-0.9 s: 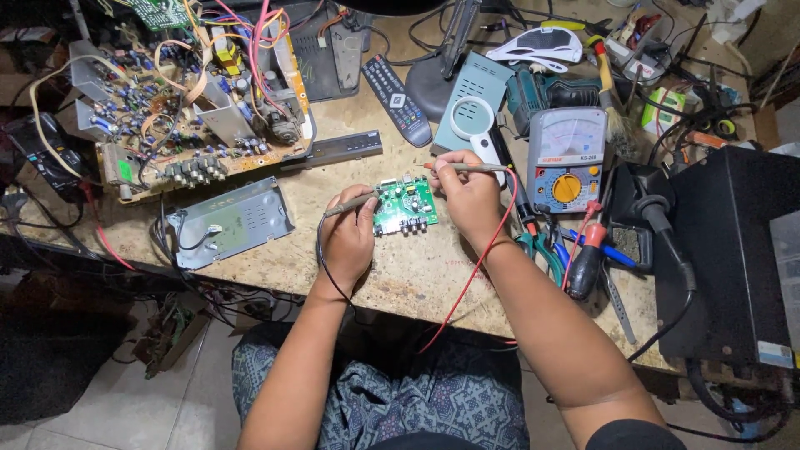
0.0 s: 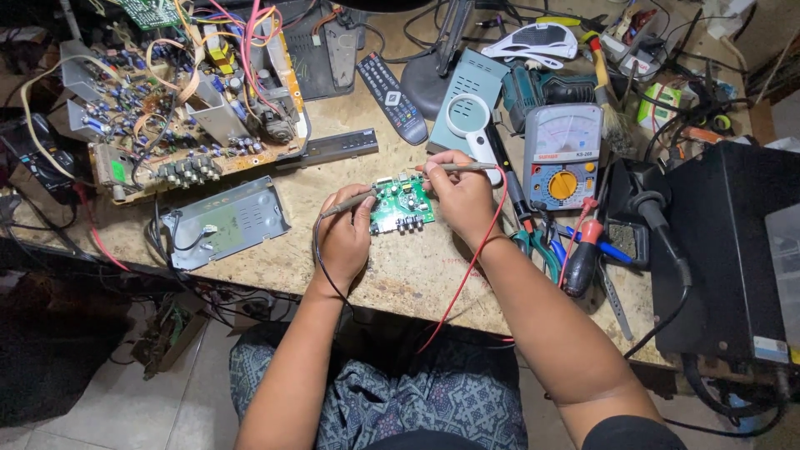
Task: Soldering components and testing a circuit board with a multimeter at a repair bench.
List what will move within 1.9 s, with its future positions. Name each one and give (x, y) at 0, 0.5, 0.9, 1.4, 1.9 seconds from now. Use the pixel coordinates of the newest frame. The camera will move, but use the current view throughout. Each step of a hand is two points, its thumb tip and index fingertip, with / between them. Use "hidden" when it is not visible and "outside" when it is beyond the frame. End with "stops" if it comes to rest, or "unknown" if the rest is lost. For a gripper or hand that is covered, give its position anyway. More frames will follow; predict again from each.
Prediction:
multimeter probe with black lead: (349, 202) (342, 202) (346, 202) (345, 202) (313, 202)
multimeter probe with red lead: (462, 166) (460, 167) (452, 172) (448, 174) (444, 181)
left hand: (370, 194)/(369, 191) (365, 194)/(363, 191) (370, 195)/(367, 194) (370, 195)/(368, 194) (334, 191)/(335, 187)

